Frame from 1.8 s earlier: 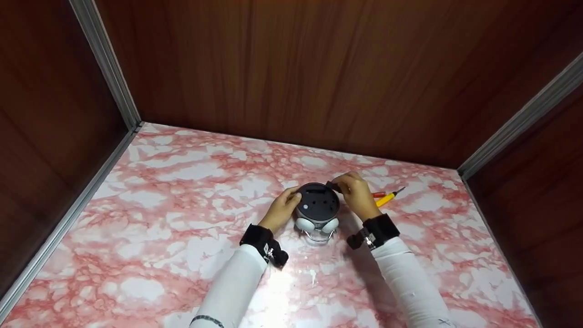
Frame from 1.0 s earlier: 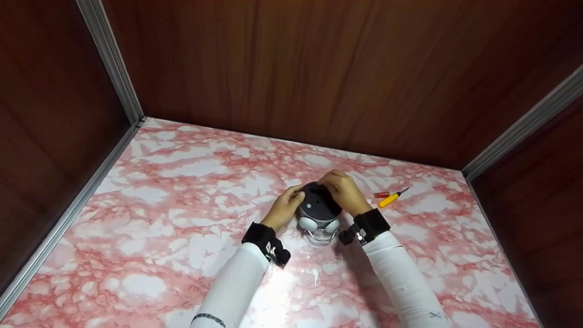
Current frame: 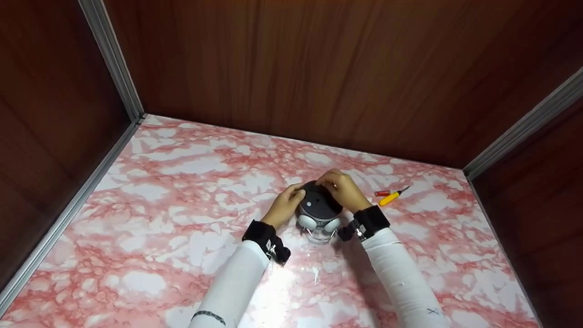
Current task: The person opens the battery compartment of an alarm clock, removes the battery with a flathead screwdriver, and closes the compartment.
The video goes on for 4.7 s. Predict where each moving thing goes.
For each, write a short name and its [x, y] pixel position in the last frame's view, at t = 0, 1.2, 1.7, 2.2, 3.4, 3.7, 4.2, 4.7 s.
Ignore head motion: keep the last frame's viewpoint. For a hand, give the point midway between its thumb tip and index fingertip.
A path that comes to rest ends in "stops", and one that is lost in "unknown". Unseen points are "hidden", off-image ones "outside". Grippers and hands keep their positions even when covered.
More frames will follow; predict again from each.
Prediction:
right hand: [324, 180] [324, 184] [322, 183] [323, 179] [320, 181] [320, 182] [316, 191] [319, 191]

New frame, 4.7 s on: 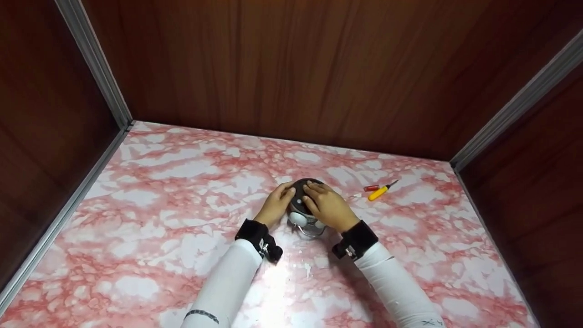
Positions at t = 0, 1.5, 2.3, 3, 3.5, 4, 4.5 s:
left hand: [300, 182] [302, 196] [301, 191] [299, 194] [298, 189] [297, 186] [295, 191]
right hand: [308, 189] [327, 200] [330, 201] [332, 194] [332, 191] stops

